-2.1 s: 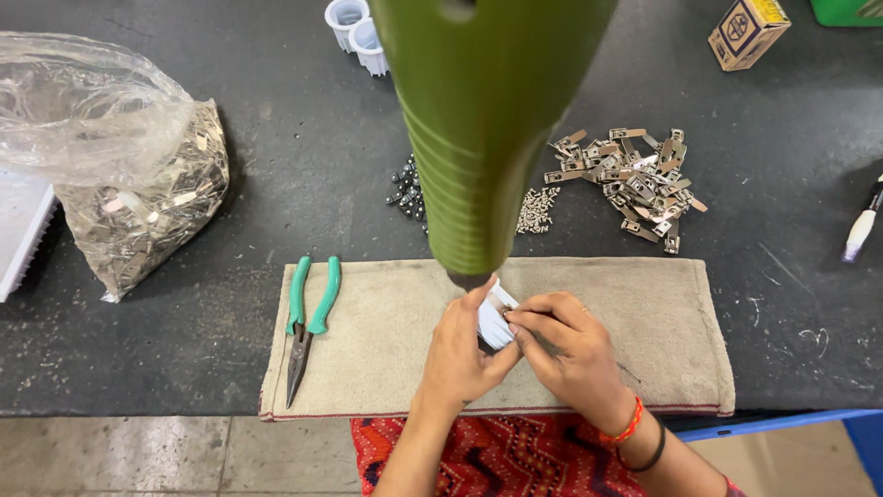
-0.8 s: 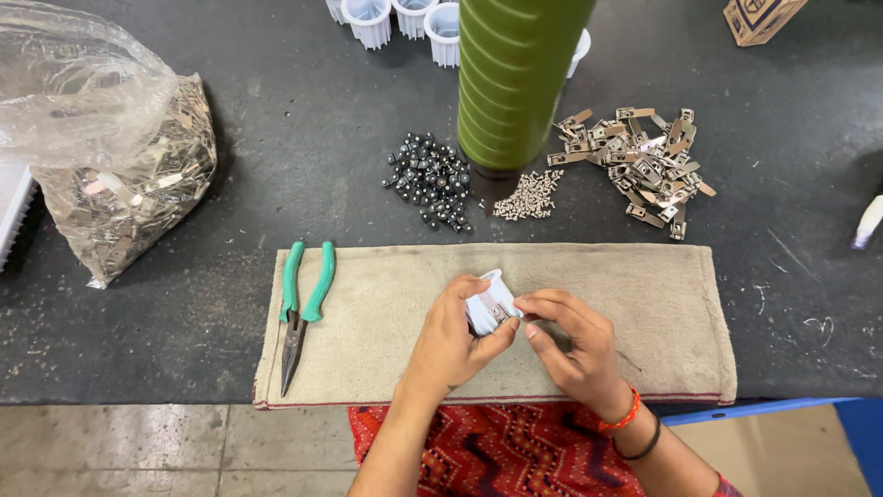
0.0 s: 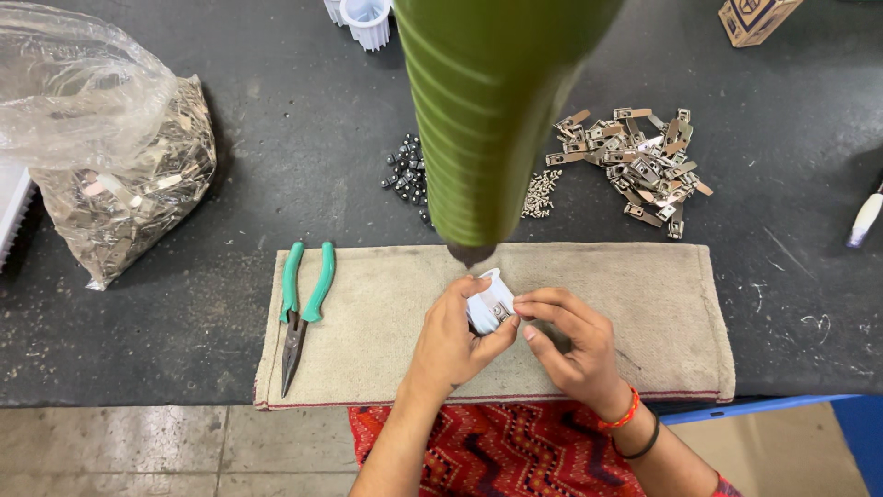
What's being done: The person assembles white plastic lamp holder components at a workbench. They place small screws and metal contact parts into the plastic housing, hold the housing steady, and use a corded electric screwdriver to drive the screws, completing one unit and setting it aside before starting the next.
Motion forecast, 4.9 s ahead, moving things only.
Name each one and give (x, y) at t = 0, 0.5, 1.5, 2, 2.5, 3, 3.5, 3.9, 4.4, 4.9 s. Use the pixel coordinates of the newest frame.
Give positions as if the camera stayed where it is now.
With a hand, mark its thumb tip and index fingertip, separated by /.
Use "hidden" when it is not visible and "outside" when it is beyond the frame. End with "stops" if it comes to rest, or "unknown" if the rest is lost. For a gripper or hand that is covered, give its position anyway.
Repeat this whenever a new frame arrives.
left hand: (514, 322)/(479, 281) (514, 317)/(481, 284) (520, 317)/(490, 275) (519, 321)/(491, 275) stops
right hand: (530, 328)/(522, 309) (573, 230)/(573, 222) (548, 236)/(547, 224) (517, 317)/(505, 303) (536, 317)/(511, 309) (536, 316)/(509, 307) (534, 315)/(510, 305) (531, 315)/(514, 305) (524, 313)/(509, 300) (544, 263)/(533, 240)

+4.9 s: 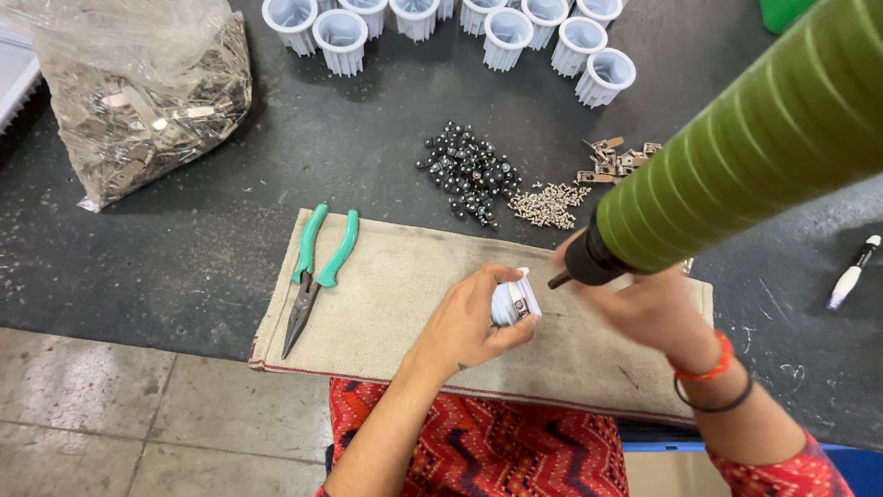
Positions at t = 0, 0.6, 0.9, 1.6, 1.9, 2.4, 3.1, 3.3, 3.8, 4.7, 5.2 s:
white plastic lamp holder housing: (513, 300) (511, 298) (515, 301) (516, 300) (516, 299) (517, 300) (519, 300) (523, 301) (525, 303) (523, 339) (527, 345)
green electric screwdriver: (752, 145) (799, 114) (770, 260) (742, 266) (735, 266) (738, 273) (736, 304) (735, 300) (734, 295) (837, 54) (837, 54)
left hand: (531, 322)/(512, 273) (527, 318)/(507, 272) (533, 320)/(513, 271) (537, 320)/(516, 271) (537, 322)/(517, 271) (538, 321)/(517, 271) (540, 324)/(519, 274) (542, 325)/(524, 275) (544, 327)/(524, 278) (550, 357)/(520, 286) (550, 364)/(542, 303)
right hand: (570, 272)/(564, 248) (652, 169)/(681, 121) (676, 255)/(714, 227) (641, 264)/(677, 239) (631, 268)/(663, 240) (630, 272)/(671, 243) (620, 290)/(661, 270) (623, 290)/(662, 271) (622, 291)/(658, 268) (553, 348)/(560, 326) (540, 362)/(548, 338)

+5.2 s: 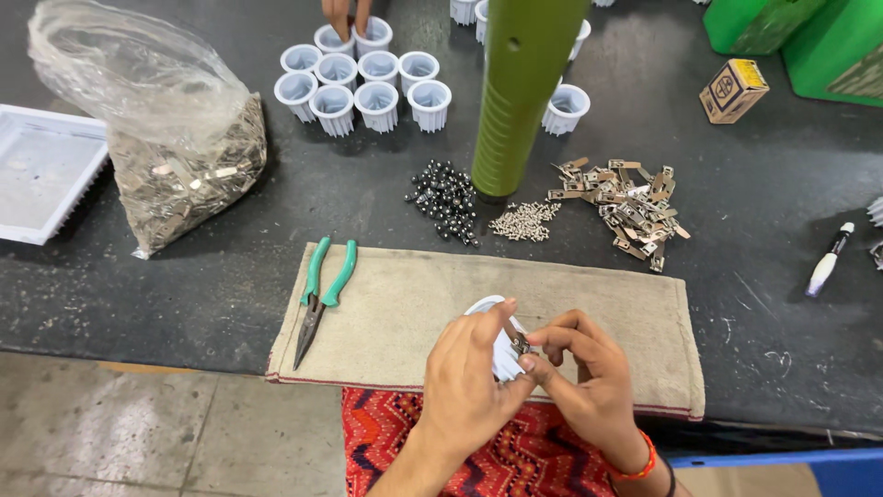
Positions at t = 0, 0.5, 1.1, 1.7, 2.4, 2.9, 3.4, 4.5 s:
white plastic lamp holder housing: (502, 341) (482, 305) (480, 306) (481, 309) (483, 310) stops
green electric screwdriver: (521, 76) (521, 76) (572, 52) (584, 81) (695, 126) (682, 157) (689, 194) (680, 245)
left hand: (528, 360)/(507, 300) (506, 318)/(475, 279) (504, 320)/(470, 271) (506, 322)/(466, 275) (508, 323)/(473, 275) (512, 322)/(479, 268) (512, 322)/(487, 275) (514, 317)/(494, 275)
right hand: (524, 363)/(529, 340) (574, 253)/(573, 232) (666, 43)/(493, 74) (642, 107)/(532, 15) (761, 161)/(579, 149) (749, 178)/(608, 152) (747, 222)/(608, 199) (828, 277)/(619, 226)

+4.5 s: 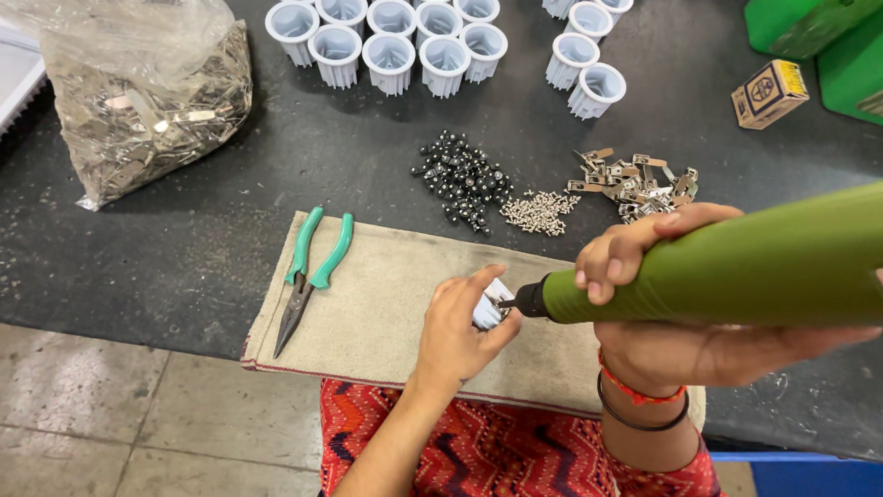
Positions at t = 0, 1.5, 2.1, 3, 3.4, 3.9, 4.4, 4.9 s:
green electric screwdriver: (731, 269) (722, 273) (722, 321) (744, 286) (742, 323) (732, 338) (720, 190) (821, 68)
right hand: outside/(672, 242) (836, 336)/(656, 249) (855, 381)/(673, 285) (725, 343)/(620, 246) (612, 300)/(652, 265) (611, 308)/(651, 278) (616, 261)/(627, 203) (553, 324)/(539, 314)

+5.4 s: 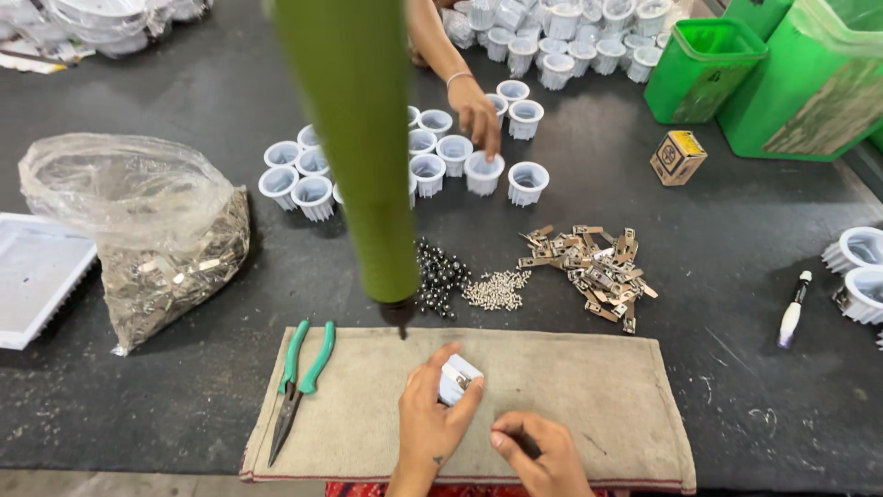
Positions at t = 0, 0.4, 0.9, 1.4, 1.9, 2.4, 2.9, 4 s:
left hand: (476, 381)/(455, 346) (473, 382)/(450, 346) (473, 383)/(450, 347) (448, 370)/(429, 343) (434, 377)/(425, 352) (437, 377)/(430, 347) (434, 375)/(435, 354) (449, 378)/(449, 367)
right hand: (500, 438)/(502, 432) (621, 394)/(609, 372) (599, 392)/(678, 350) (511, 399)/(515, 377) (501, 417)/(505, 391) (503, 398)/(504, 377) (463, 410)/(472, 387) (466, 408)/(469, 389)

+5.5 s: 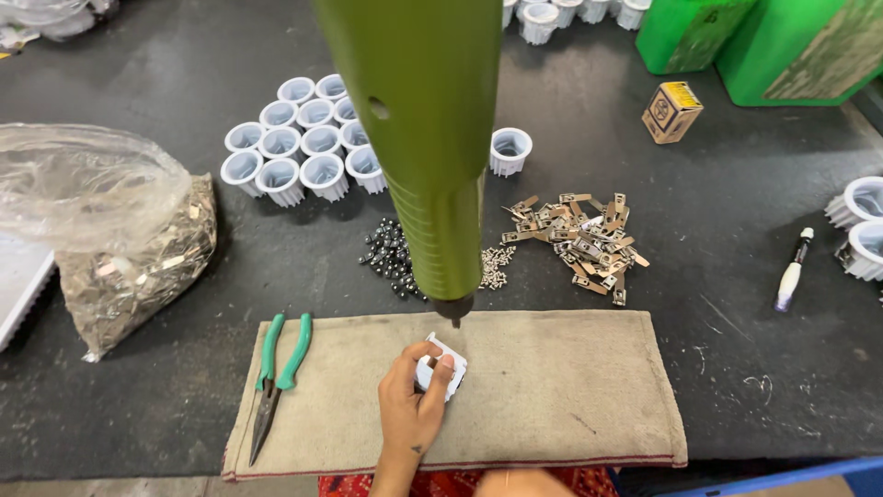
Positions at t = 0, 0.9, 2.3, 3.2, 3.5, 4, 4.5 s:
left hand: (446, 361)/(436, 354) (432, 357)/(438, 341) (429, 351)/(433, 338) (432, 350)/(434, 337) (430, 351)/(433, 336) (434, 355)/(431, 347) (456, 364)/(433, 343)
right hand: outside/(477, 490) (448, 386)/(453, 365) (627, 413)/(628, 405) (565, 481)/(571, 477) (550, 438)/(555, 431) (504, 385)/(508, 383) (508, 384)/(513, 381)

